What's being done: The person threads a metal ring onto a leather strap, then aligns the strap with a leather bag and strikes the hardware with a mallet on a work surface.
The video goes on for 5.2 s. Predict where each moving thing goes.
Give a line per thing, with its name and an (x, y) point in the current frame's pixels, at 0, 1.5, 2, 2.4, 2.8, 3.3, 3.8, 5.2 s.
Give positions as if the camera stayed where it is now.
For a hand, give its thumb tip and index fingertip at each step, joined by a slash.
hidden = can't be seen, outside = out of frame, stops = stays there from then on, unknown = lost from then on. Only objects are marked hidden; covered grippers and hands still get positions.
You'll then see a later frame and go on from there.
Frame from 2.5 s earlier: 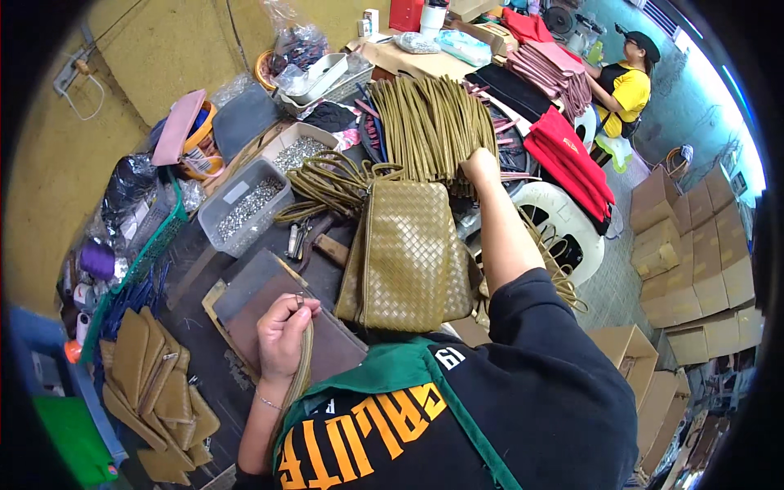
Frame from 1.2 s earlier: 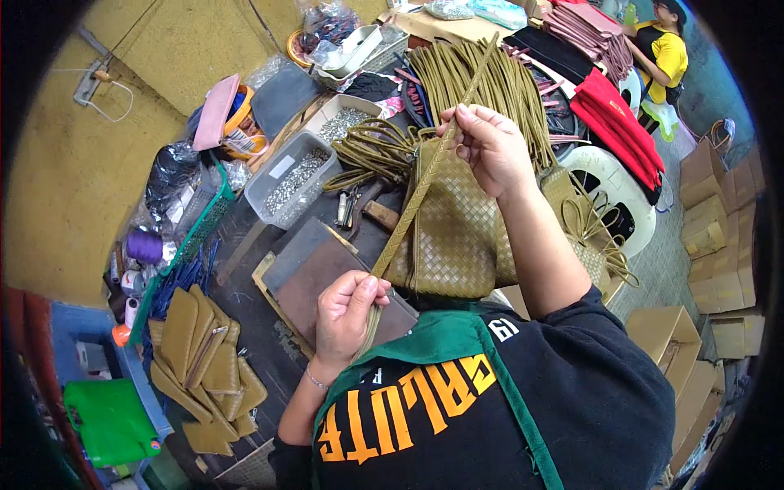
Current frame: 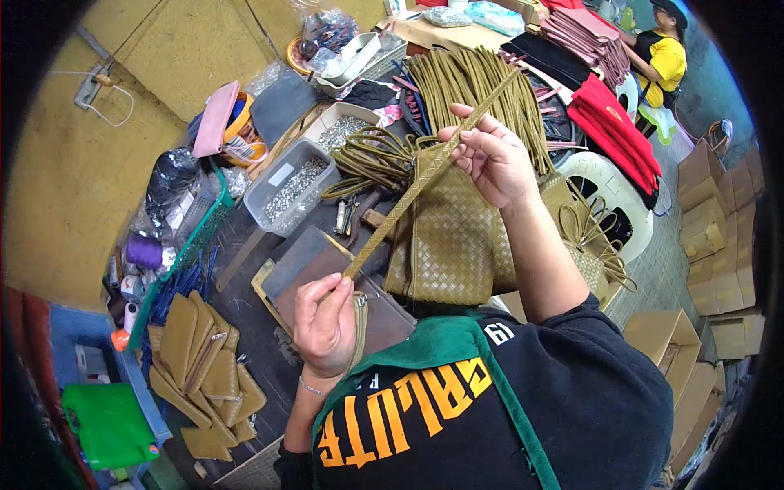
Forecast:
olive woven leather zip pouch: (358, 343) (355, 353) (343, 369) (340, 365) (347, 367) (348, 364) (322, 376) (333, 381)
olive leather strap: (426, 179) (351, 185) (379, 183) (371, 191) (355, 189) (348, 176) (267, 261) (281, 250)
left hand: (349, 287)/(345, 279) (347, 273)/(352, 270) (361, 298)/(358, 290) (338, 282)/(341, 282) (345, 289)/(345, 285) (354, 291)/(353, 288) (296, 315)/(306, 315) (315, 298)/(306, 298)
right hand: (469, 127)/(455, 107) (350, 215)/(357, 216) (369, 207)/(366, 212) (362, 236)/(357, 223) (348, 258)/(339, 232) (352, 268)/(338, 243) (302, 128)/(304, 122) (328, 291)/(322, 289)

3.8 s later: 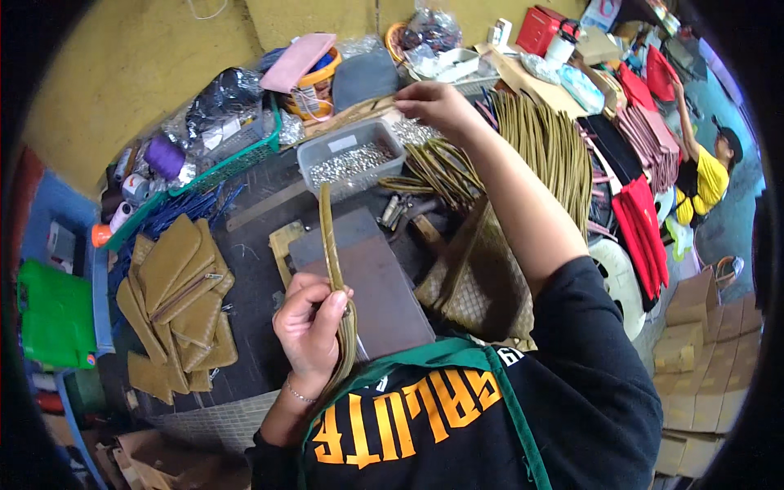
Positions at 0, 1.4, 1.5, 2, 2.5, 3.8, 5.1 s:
olive woven leather zip pouch: (343, 365) (344, 372) (347, 377) (348, 380) (349, 378) hidden hidden
olive leather strap: (327, 227) (343, 222) (352, 223) (360, 222) (383, 201) (520, 238) (535, 327)
left hand: (339, 294)/(346, 297) (359, 284)/(347, 279) (364, 289)/(352, 283) (372, 293)/(360, 284) (379, 295)/(367, 294) (408, 354)/(399, 348) (377, 343)/(374, 334)
right hand: (396, 113)/(396, 107) (381, 282)/(374, 277) (379, 286)/(370, 281) (380, 287)/(373, 279) (382, 286)/(379, 263) (431, 200)/(425, 192) (414, 333)/(416, 322)

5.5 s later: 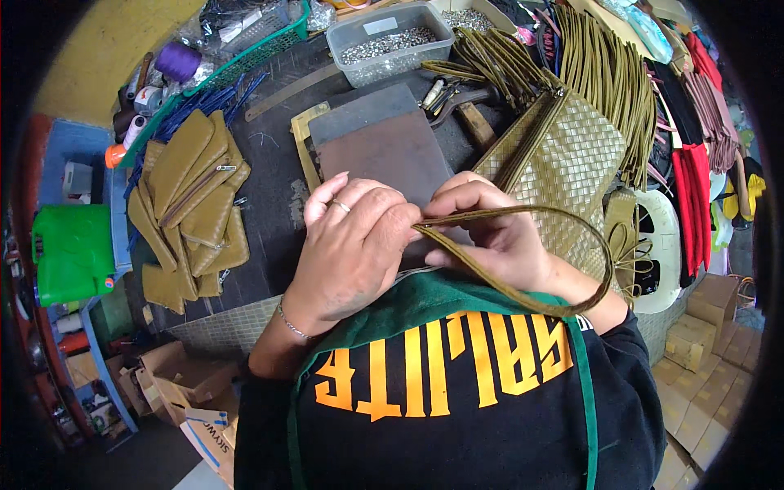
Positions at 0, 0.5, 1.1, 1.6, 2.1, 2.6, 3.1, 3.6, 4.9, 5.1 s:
olive leather strap: (609, 260) (614, 248) (605, 201) (602, 285) (610, 281) (603, 286) (610, 199) (588, 147) (617, 285) (620, 307)
left hand: (408, 233)/(412, 215) (416, 231)/(415, 214) (425, 228)/(420, 208) (416, 248)/(426, 233) (424, 252)/(429, 237) (417, 245)/(419, 233) (403, 240)/(399, 222) (392, 227)/(382, 211) (414, 270)/(432, 251) (419, 279)/(438, 267)
right hand: (437, 244)/(435, 217) (429, 226)/(435, 213) (438, 222)/(440, 207) (450, 257)/(445, 231) (443, 260)/(445, 235) (452, 261)/(437, 232) (404, 45)/(406, 41) (412, 65)/(419, 61) (443, 233)/(431, 234) (451, 261)/(437, 254)

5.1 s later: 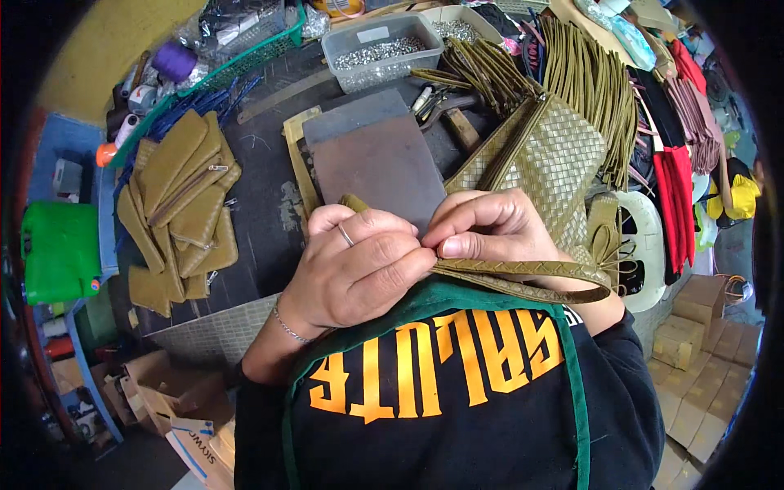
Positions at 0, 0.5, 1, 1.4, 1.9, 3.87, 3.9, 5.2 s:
olive leather strap: (608, 284) (603, 283) (606, 277) (614, 285) (591, 150) hidden hidden hidden
olive woven leather zip pouch: (554, 165) (554, 165) (554, 165) (554, 165) (554, 165) (521, 182) (530, 185) (418, 145)
left hand: (410, 267)/(430, 253) (408, 262)/(425, 253) (412, 260)/(422, 248) (410, 256)/(413, 244) (432, 257)/(409, 181) (240, 75)/(251, 68) (224, 88)/(233, 83) (353, 210)/(343, 142)
right hand: (442, 247)/(428, 241) (438, 245)/(428, 248) (443, 249)/(431, 240) (441, 263)/(428, 241) (409, 228)/(409, 205) (547, 127)/(565, 114) (566, 132)/(582, 120) (509, 134)/(514, 66)

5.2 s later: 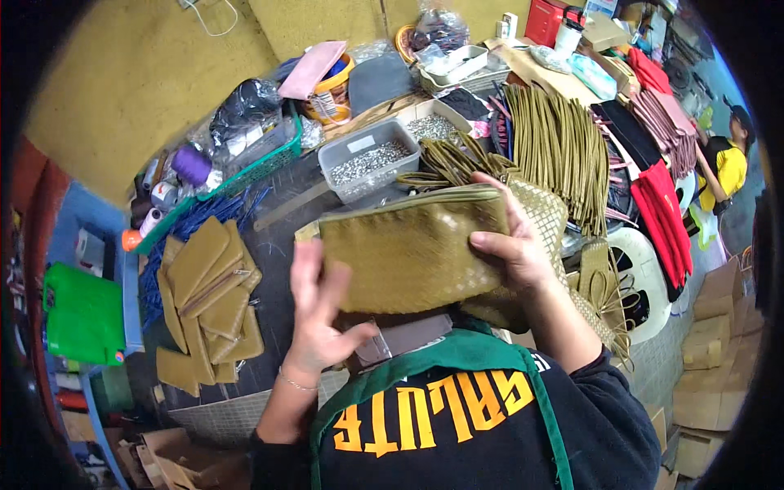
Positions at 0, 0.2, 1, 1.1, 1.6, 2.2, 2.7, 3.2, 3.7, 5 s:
olive woven leather zip pouch: (410, 251) (416, 258) (374, 248) (387, 241) (364, 305) (366, 351) (360, 346) (362, 346) (359, 358) (360, 363)
olive leather strap: hidden hidden hidden hidden hidden hidden hidden hidden (603, 161) (518, 197)
left hand: (361, 315)/(348, 263) (332, 291)/(320, 228) (364, 281)/(352, 265) (369, 298)/(358, 282) (375, 232)/(371, 195) (413, 263)/(425, 268) (411, 278)/(421, 285) (415, 280)/(428, 277) (417, 277)/(419, 234) (415, 269)/(426, 289)
right hand: (473, 240)/(474, 173) (491, 238)/(492, 161) (402, 171)/(418, 169) (429, 134)/(436, 147) (376, 177)/(386, 189) (527, 139)/(522, 142) (591, 204)/(597, 209) (596, 200)/(596, 202) (585, 180)/(578, 180) (545, 162)/(532, 166)

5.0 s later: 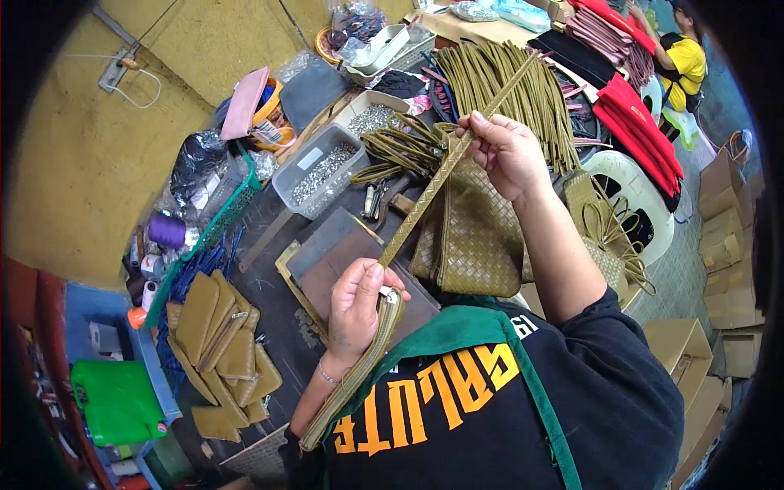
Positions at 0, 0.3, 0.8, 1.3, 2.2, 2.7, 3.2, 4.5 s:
olive woven leather zip pouch: (358, 370) (349, 373) (355, 362) (344, 363) (338, 390) (342, 404) (344, 395) (361, 430)
olive leather strap: (453, 159) (456, 157) (463, 149) (453, 153) (435, 164) (452, 74) (373, 205) (381, 213)
left hand: (372, 266)/(392, 281) (359, 270)/(376, 283) (350, 272)/(367, 285) (322, 276)/(338, 285) (348, 304)/(343, 287) (381, 301)/(382, 303) (352, 290)/(351, 289) (404, 317)/(394, 318)
right hand: (473, 113)/(462, 122) (499, 90)/(487, 98) (532, 67)/(520, 72) (528, 81)/(526, 71) (535, 95)/(531, 88) (503, 116)/(498, 111) (362, 255)/(357, 247) (372, 202)/(358, 182)

